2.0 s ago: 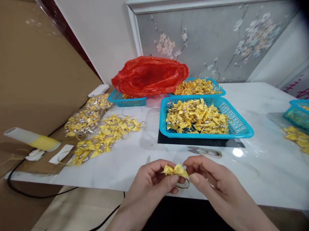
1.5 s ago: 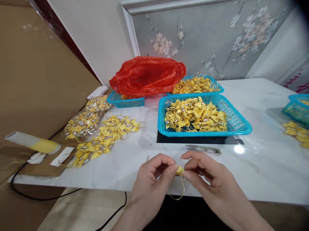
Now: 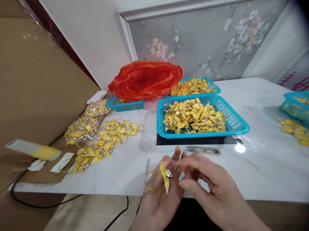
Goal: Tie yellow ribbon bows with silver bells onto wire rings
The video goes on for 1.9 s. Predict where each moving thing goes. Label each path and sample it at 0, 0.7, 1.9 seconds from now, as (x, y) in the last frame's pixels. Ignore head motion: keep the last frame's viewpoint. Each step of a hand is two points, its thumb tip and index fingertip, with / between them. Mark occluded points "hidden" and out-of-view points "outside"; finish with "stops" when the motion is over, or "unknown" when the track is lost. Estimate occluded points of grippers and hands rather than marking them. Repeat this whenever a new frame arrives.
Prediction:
yellow ribbon bow with silver bell and ring: (164, 175) (172, 172) (180, 175)
left hand: (167, 168)/(166, 167) (170, 171)/(172, 181) (171, 179)/(179, 182)
right hand: (183, 175)/(176, 171) (183, 183)/(175, 180) (181, 167)/(182, 183)

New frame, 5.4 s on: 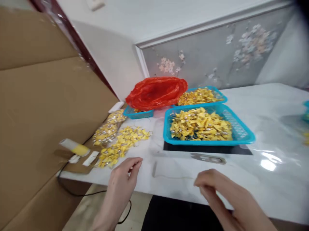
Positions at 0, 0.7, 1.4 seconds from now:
left hand: (139, 161)/(142, 161) (93, 163)/(89, 159) unknown
right hand: (198, 188)/(190, 184) (179, 175)/(179, 181) (182, 166)/(188, 180)

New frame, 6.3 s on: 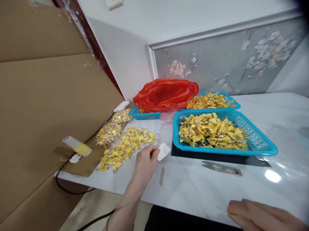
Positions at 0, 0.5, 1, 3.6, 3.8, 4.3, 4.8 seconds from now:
small white paper card: (163, 151) (165, 147) (163, 141) stops
thin gold thread: hidden hidden (204, 187) hidden hidden hidden (284, 150)
left hand: (162, 148)/(160, 148) (163, 146)/(160, 143) (170, 163)/(172, 167) (194, 106)/(191, 103) (193, 94)/(191, 94) (194, 96)/(192, 95) (191, 97)/(192, 98)

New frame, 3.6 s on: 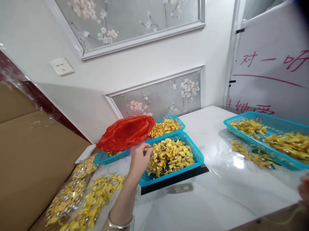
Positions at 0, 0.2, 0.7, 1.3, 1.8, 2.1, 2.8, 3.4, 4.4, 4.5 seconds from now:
yellow ribbon bow with silver bell and ring: hidden hidden hidden (157, 154) (155, 156) (155, 156) (158, 171) (164, 193) (163, 198) (162, 195)
thin gold thread: hidden hidden hidden (207, 170) (179, 172) (182, 182) (177, 175) hidden hidden hidden
left hand: (154, 146)/(153, 143) (149, 139)/(149, 137) (151, 139)/(151, 137) (148, 142)/(151, 139) (148, 144)/(151, 143) (147, 144)/(150, 142) unknown

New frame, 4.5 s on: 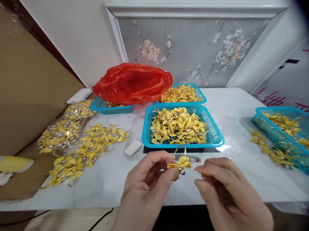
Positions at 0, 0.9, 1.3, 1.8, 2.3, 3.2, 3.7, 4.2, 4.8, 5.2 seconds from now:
yellow ribbon bow with silver bell and ring: (180, 166) (183, 171) (183, 170) (184, 169) (184, 172) (186, 180) (187, 182) (188, 182) (190, 183) (185, 176)
left hand: (176, 171)/(176, 164) (166, 174)/(178, 174) (167, 177)/(181, 175) (168, 177)/(181, 176) (172, 178)/(186, 176) (174, 175)/(187, 182) (181, 177)/(186, 182) (172, 179)/(184, 189) (173, 191)/(185, 203) (177, 175)/(180, 177)
right hand: (194, 177)/(192, 170) (184, 179)/(181, 183) (185, 183)/(182, 183) (193, 181)/(191, 176) (204, 172)/(187, 179) (200, 176)/(191, 187) (200, 177)/(190, 183) (208, 181)/(199, 182) (213, 177)/(206, 175) (202, 178)/(199, 175)

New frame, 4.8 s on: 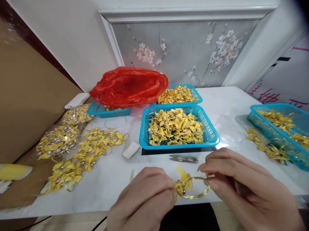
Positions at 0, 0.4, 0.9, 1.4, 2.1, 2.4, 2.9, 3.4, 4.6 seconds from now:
yellow ribbon bow with silver bell and ring: (184, 183) (180, 177) (176, 171) (176, 171) (174, 179) (173, 174) (170, 165) (171, 164) (179, 173)
left hand: (168, 191)/(178, 203) (173, 176)/(175, 177) (174, 168)/(169, 177) (171, 173)/(170, 184) (178, 181)/(175, 179) (171, 171)/(166, 166) (156, 172)/(161, 159) (158, 171)/(161, 160) (180, 174)/(176, 168)
right hand: (206, 176)/(198, 175) (196, 178)/(192, 175) (187, 188)/(190, 186) (182, 180)/(178, 179) (191, 185)/(178, 180) (198, 170)/(187, 161) (192, 168)/(183, 169) (191, 171)/(180, 167) (191, 171)/(183, 175)

